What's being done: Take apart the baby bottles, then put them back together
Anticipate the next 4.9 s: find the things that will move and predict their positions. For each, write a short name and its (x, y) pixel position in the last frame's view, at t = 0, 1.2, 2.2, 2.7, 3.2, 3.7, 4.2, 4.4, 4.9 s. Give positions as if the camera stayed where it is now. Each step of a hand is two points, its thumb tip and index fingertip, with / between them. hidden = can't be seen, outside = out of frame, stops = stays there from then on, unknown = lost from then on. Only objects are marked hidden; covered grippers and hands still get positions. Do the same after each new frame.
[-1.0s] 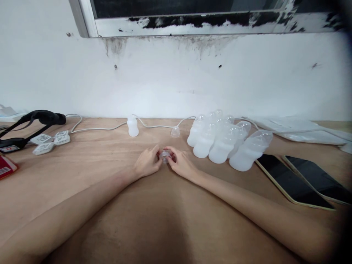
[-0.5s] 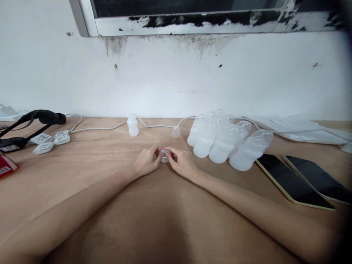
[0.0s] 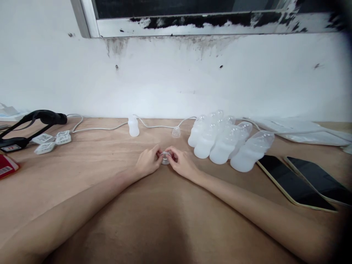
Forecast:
small frosted baby bottle body: (134, 127) (158, 147) (159, 154) (159, 154) (160, 155) (158, 147) (148, 141) (150, 141) (153, 144)
small bottle screw ring: (165, 158) (175, 142) (174, 153) (173, 152) (173, 153) (169, 145) (156, 133) (158, 134) (162, 138)
small clear silicone nipple: (165, 155) (177, 143) hidden hidden (179, 152) (174, 145) (160, 129) (161, 129) (167, 134)
small clear dome cap: (176, 133) (176, 133) (176, 133) (176, 133) (176, 133) (176, 133) (171, 146) (169, 152) (176, 146)
left hand: (163, 155)/(161, 156) (161, 154)/(156, 143) (161, 161)/(161, 148) (160, 160)/(162, 147) (161, 162)/(162, 149) (154, 153)/(154, 143) (153, 146)/(146, 139) (154, 147)/(148, 140) (156, 150)/(152, 141)
right hand: (167, 155)/(164, 154) (179, 141)/(178, 140) (174, 146)/(173, 156) (174, 147)/(175, 158) (170, 153)/(175, 152) (175, 134)/(169, 143) (165, 142)/(162, 140) (167, 158)/(161, 154) (183, 143)/(179, 143)

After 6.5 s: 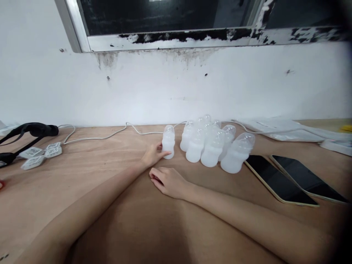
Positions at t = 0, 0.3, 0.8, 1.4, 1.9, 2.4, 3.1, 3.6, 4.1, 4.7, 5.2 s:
small frosted baby bottle body: (168, 146) (177, 146) (180, 147) (180, 147) (180, 147) (180, 147) (180, 147) (159, 143) (155, 167) (126, 152) (127, 152)
small bottle screw ring: (169, 134) (178, 134) (182, 135) (182, 135) (182, 135) (182, 135) (182, 135) (162, 136) (163, 165) (128, 141) (129, 141)
small clear silicone nipple: (169, 129) (180, 129) (183, 129) (183, 129) (183, 129) (183, 129) (183, 129) (165, 132) (168, 166) (129, 136) (130, 136)
small clear dome cap: (169, 129) (179, 129) (183, 129) (183, 129) (183, 129) (183, 129) (183, 129) (164, 133) (168, 166) (160, 150) (164, 146)
left hand: (171, 152)/(168, 146) (179, 153)/(175, 145) (175, 158)/(172, 147) (151, 174)/(157, 164) unknown
right hand: (155, 180)/(153, 180) (155, 180)/(153, 180) (155, 181)/(154, 183) (161, 171)/(157, 164) (161, 171)/(157, 164) (161, 171)/(157, 163) (161, 171)/(157, 165) (160, 171)/(159, 167) (157, 169)/(158, 159) (158, 153)/(157, 144) (165, 137)/(164, 132)

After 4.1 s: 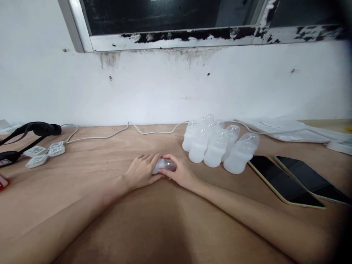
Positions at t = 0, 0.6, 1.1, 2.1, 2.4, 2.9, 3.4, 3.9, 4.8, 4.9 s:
small frosted baby bottle body: (157, 166) (128, 152) (130, 151) (148, 163) (154, 167) (143, 155) (129, 135) stops
small bottle screw ring: (166, 164) (131, 140) (132, 141) (164, 174) (163, 165) (168, 156) (161, 152) (154, 152) (150, 144) (149, 143)
small clear silicone nipple: (171, 166) (132, 135) (132, 135) (157, 155) (168, 163) (173, 155) (164, 150) (155, 150) (156, 143) (157, 143)
small clear dome cap: (171, 165) (163, 150) (166, 147) (173, 138) stops
left hand: (161, 172)/(159, 160) (136, 143)/(134, 147) (138, 146)/(135, 146) unknown
right hand: (159, 169)/(161, 158) (161, 152)/(160, 144) (167, 137)/(167, 131) (166, 181)/(157, 171) (176, 180)/(168, 163) (174, 160)/(167, 154) (163, 153)/(164, 150) (158, 151)/(156, 149) (160, 141)/(161, 136) (171, 141)/(170, 136)

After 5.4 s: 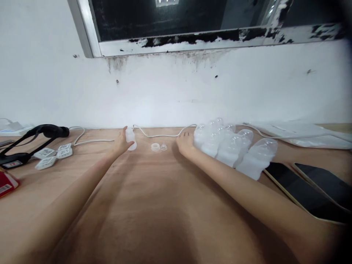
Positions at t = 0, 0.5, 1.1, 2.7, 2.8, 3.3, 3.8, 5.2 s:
larger frosted baby bottle body: (199, 140) (196, 144) (164, 147) (138, 166) (141, 162) (167, 170) (162, 169) (145, 143)
larger bottle screw ring: (201, 132) (187, 134) (171, 136) (152, 152) (154, 150) (178, 168) (172, 167) (171, 172)
larger clear silicone nipple: hidden hidden (177, 132) (157, 146) (158, 145) (184, 169) (179, 166) (174, 170)
larger clear dome cap: (202, 128) (193, 129) (177, 132) (193, 143) stops
left hand: (133, 142)/(126, 127) (136, 143)/(129, 127) (170, 153)/(168, 134) (148, 164)/(151, 154) (150, 164)/(150, 152) (169, 181)/(169, 163) (166, 181)/(165, 160) (148, 145)/(153, 128)
right hand: (182, 139)/(182, 136) (196, 131)/(194, 127) (168, 139)/(170, 133) unknown

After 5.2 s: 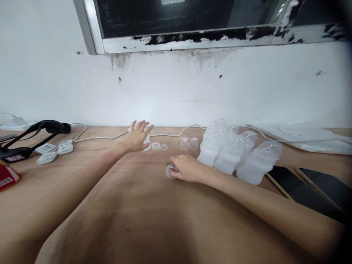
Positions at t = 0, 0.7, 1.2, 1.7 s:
larger bottle screw ring: (171, 172) (164, 157) (163, 151) (164, 144)
larger clear silicone nipple: (174, 169) (172, 145) (165, 143) (169, 144)
left hand: (149, 143)/(153, 126) (162, 160)/(166, 152) (161, 153)/(165, 146) (162, 146)/(166, 141)
right hand: (170, 169)/(175, 168) (173, 144)/(172, 142) (165, 144)/(163, 142) (170, 144)/(169, 144)

